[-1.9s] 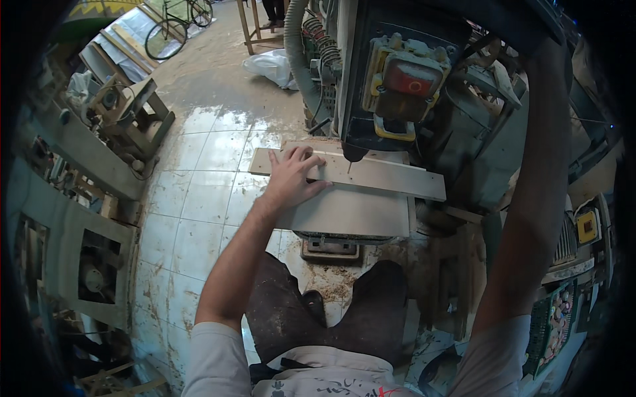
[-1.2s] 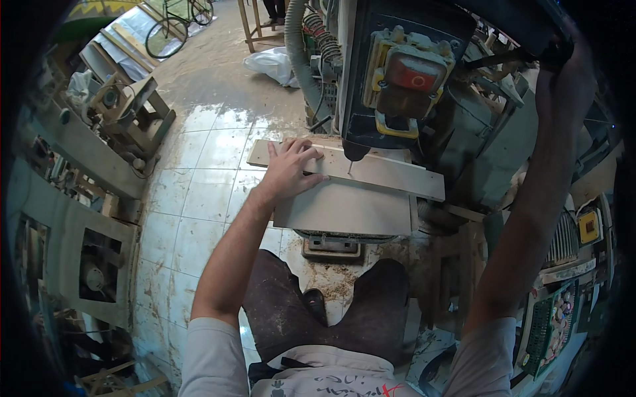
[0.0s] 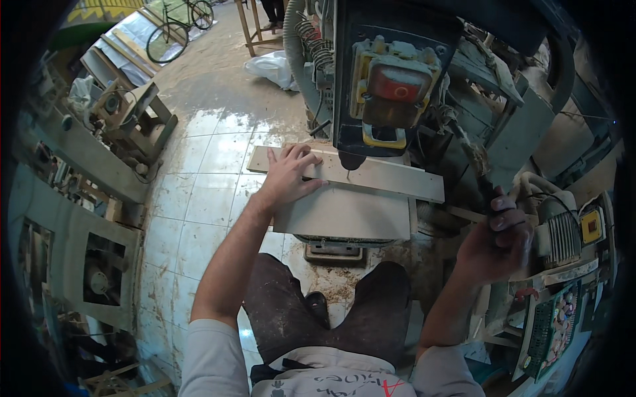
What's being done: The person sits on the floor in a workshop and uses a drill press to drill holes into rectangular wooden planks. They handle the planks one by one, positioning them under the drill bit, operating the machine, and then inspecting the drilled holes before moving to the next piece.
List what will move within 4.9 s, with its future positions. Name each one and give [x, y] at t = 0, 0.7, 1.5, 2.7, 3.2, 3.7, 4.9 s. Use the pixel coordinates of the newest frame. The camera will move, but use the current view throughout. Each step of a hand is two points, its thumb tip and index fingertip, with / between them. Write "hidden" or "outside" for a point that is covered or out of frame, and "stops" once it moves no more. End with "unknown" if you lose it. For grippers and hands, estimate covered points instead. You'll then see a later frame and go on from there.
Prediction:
wooden drilling template with edge strips: [347, 173] [331, 179] [297, 193] [272, 207] stops
black drill press feed lever: [479, 171] hidden hidden [497, 49] hidden hidden hidden
left hand: [321, 187]/[316, 166] [304, 195]/[297, 174] [322, 209]/[321, 181] [319, 214]/[324, 189] stops
right hand: [526, 238]/[501, 245] outside outside unknown

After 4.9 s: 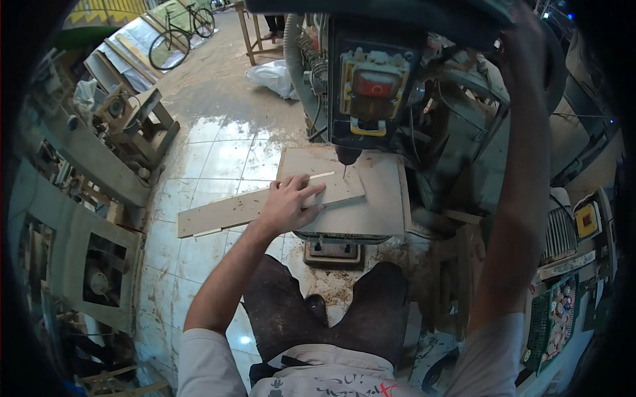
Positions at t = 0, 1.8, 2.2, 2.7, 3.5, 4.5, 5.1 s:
wooden drilling template with edge strips: [270, 203] [338, 305] [333, 300] [331, 300] [304, 286] [238, 263] [225, 267]
rectangular wooden plank: hidden [364, 346] [359, 341] [357, 343] [308, 322] [396, 293] [463, 346]
left hand: [318, 210]/[322, 187] [359, 324]/[362, 278] [350, 322]/[351, 277] [349, 325]/[344, 278] [314, 328]/[303, 264] [243, 278]/[234, 235] [231, 276]/[221, 239]
right hand: [521, 6]/outside [383, 323]/[407, 253] [372, 322]/[398, 247] [376, 314]/[398, 258] [304, 318]/[307, 273] [383, 296]/[397, 261] [468, 347]/[471, 338]

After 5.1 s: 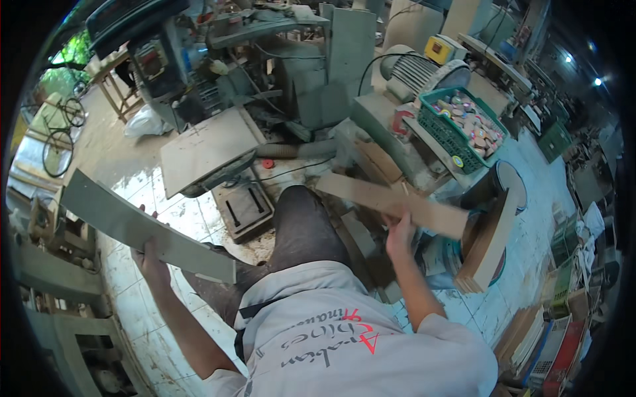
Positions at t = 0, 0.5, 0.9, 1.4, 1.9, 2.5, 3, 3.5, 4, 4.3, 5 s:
wooden drilling template with edge strips: [144, 233] [148, 231] [153, 228] [151, 228] [151, 224] [154, 233] [156, 221] [153, 222] [154, 212] [184, 195] [194, 196]
rectangular wooden plank: [395, 204] [375, 254] [368, 255] [369, 254] [365, 253] [377, 254] [377, 254] [377, 254] [377, 254] hidden hidden
rectangular wooden plank: [499, 240] [499, 240] [499, 240] [499, 240] [499, 240] [499, 240] [497, 245] [524, 236] [465, 157] [354, 135] [194, 175]
left hand: [148, 235]/[134, 214] [148, 230]/[137, 210] [154, 226]/[137, 204] [154, 229]/[135, 205] [154, 226]/[136, 204] [146, 222]/[143, 207] [130, 221]/[142, 199] [123, 230]/[140, 200] [127, 230]/[149, 191] [154, 212]/[197, 175] [170, 197]/[206, 162]
right hand: [406, 206]/[406, 201] [385, 269]/[378, 267] [371, 283]/[388, 273] [375, 287]/[388, 274] [374, 284]/[387, 271] [373, 263]/[379, 254] [484, 243]/[500, 241] [523, 244]/[526, 239] [483, 198]/[445, 182] [398, 183]/[351, 185] [247, 230]/[236, 195]

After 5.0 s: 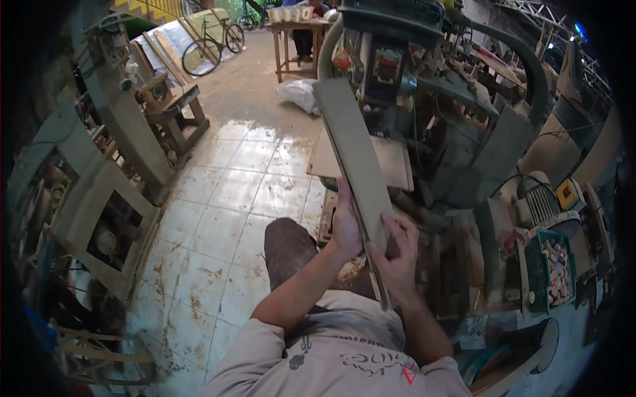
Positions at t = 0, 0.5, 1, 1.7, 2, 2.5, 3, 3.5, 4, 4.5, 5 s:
wooden drilling template with edge strips: [350, 194] [363, 197] [358, 202] [341, 168] [332, 159] [290, 206] [264, 240] [252, 245] [257, 245] [247, 232] [316, 211]
rectangular wooden plank: [362, 179] [365, 166] [358, 176] [318, 177] [305, 171] [267, 230] [243, 271] [230, 279] [241, 275] [234, 263] [372, 198]
left hand: [332, 180]/[376, 176] [340, 177]/[381, 177] [334, 168]/[373, 167] [286, 181]/[331, 157] [279, 187]/[324, 158] [229, 232]/[262, 178] [215, 265]/[220, 206] [195, 327]/[206, 216] [241, 274]/[258, 214] [220, 272]/[270, 220] [336, 186]/[381, 213]
right hand: [371, 248]/[385, 218] [367, 220]/[382, 192] [366, 224]/[379, 199] [348, 262]/[377, 229] [345, 265]/[369, 235] [339, 286]/[382, 257] [335, 305]/[369, 284] [336, 301]/[371, 269] [344, 305]/[381, 266] [339, 307]/[370, 265] [381, 281]/[377, 238]

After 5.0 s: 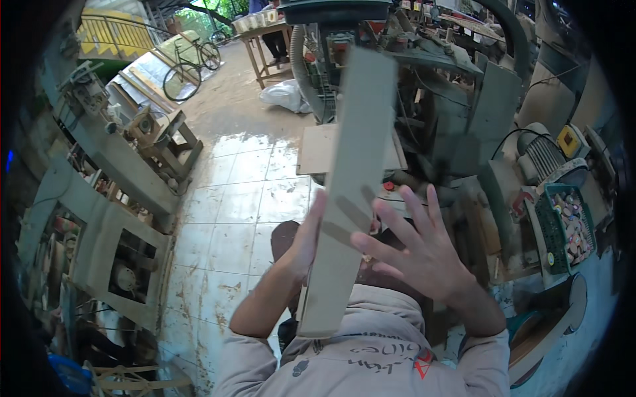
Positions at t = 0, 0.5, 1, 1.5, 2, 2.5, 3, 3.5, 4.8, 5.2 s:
wooden drilling template with edge strips: [298, 214] [339, 193] [324, 207] [321, 205] [316, 203] [305, 209] [307, 209] [305, 213] [305, 209] [308, 207]
rectangular wooden plank: [353, 189] [354, 196] [338, 205] [336, 203] [331, 205] [320, 225] [309, 236] [315, 227] [319, 210] [319, 211]
left hand: [311, 185]/[367, 201] [291, 200]/[363, 199] [288, 196]/[326, 169] [287, 197]/[333, 172] [285, 202]/[326, 171] [263, 225]/[323, 184] [247, 237]/[303, 192] [263, 224]/[315, 190] [290, 216]/[314, 181] [292, 219]/[320, 183]
right hand: [380, 272]/[359, 231] [396, 260]/[397, 217] [366, 267]/[376, 231] [365, 267]/[373, 236] [364, 269]/[370, 242] [357, 286]/[373, 255] [355, 290]/[374, 254] [355, 285]/[375, 245] [353, 278]/[364, 247] [355, 279]/[366, 247]

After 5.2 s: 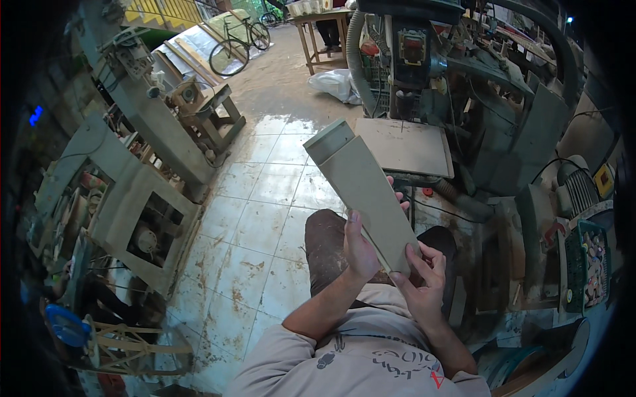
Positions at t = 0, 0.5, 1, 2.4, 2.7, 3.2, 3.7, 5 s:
wooden drilling template with edge strips: [360, 198] [362, 196] [350, 199] [347, 210] [349, 210] [353, 224] [377, 203] [350, 233]
rectangular wooden plank: [371, 204] [375, 201] [362, 203] [359, 196] [358, 193] [365, 211] [384, 180] [358, 223]
left hand: [345, 208]/[376, 177] [342, 208]/[380, 175] [301, 182]/[336, 139] [287, 152]/[320, 126] [287, 152]/[321, 125] [334, 156]/[314, 130] [354, 165]/[376, 156] [282, 163]/[288, 166]
right hand: [391, 279]/[408, 248] [393, 274]/[407, 246] [388, 279]/[397, 247] [385, 271]/[390, 243] [384, 268]/[389, 240] [400, 243]/[398, 238] [409, 231]/[416, 239] [422, 292]/[431, 270]

